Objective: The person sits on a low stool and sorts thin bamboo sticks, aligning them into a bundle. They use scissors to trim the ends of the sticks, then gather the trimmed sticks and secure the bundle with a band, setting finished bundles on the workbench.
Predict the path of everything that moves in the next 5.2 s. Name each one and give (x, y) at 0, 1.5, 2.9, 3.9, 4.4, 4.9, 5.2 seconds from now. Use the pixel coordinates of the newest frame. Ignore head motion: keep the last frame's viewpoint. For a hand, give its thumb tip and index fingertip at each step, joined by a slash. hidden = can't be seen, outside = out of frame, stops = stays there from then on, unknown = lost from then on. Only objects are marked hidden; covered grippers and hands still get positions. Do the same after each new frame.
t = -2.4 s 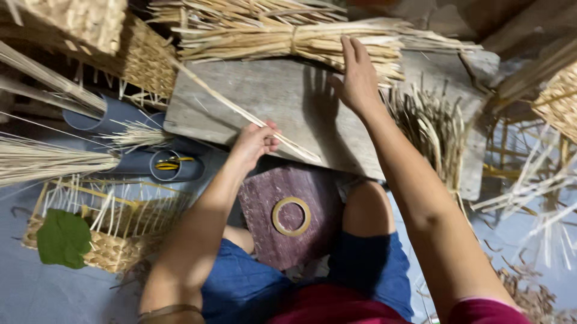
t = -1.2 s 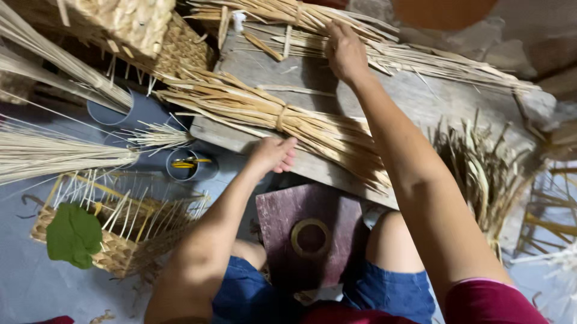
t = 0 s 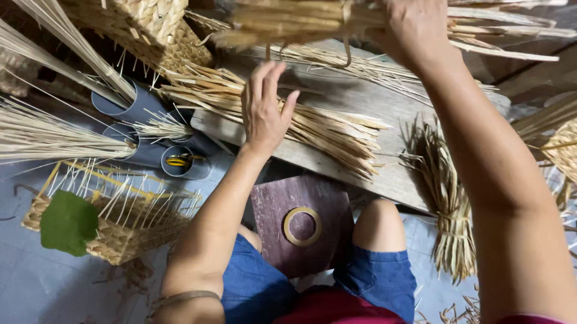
tied bundle of flat dried straw: (281, 117) (281, 117) (281, 117) (281, 117) (281, 117) (281, 117) (281, 98)
tied bundle of flat dried straw: (347, 18) (420, 99) (258, 109) (258, 107) (261, 108) (257, 113) (257, 108)
bunch of thin bamboo sticks: (370, 68) (370, 68) (370, 68) (366, 68) (420, 84) (524, 114) (549, 110)
left hand: (297, 93)/(282, 62) (407, 131)/(398, 115) (294, 120)/(282, 145) (297, 145)/(295, 109) (300, 148)/(296, 106) (298, 147)/(311, 111) (307, 137)/(310, 102)
right hand: (368, 35)/(385, 9) (498, 119)/(469, 98) (399, 119)/(395, 113) (357, 69)/(365, 64) unknown

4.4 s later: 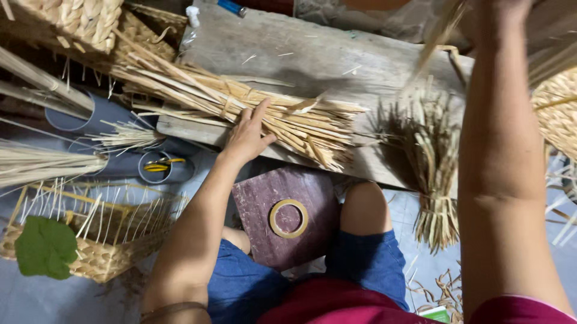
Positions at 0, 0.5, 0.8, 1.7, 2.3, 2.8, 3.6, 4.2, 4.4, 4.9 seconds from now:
tied bundle of flat dried straw: (251, 95) (251, 95) (246, 86) (240, 82) stops
bunch of thin bamboo sticks: (390, 62) (505, 100) (552, 101) (576, 136) outside (526, 176) (470, 282) (427, 277) (422, 276) (414, 267)
left hand: (276, 139)/(266, 95) (275, 138)/(282, 100) (283, 127)/(281, 89) (394, 148)/(393, 98) (397, 139)/(403, 122) (403, 143)/(398, 115) (358, 223)/(368, 219) (340, 228)/(349, 225) (337, 223)/(347, 220) (342, 225)/(345, 218)

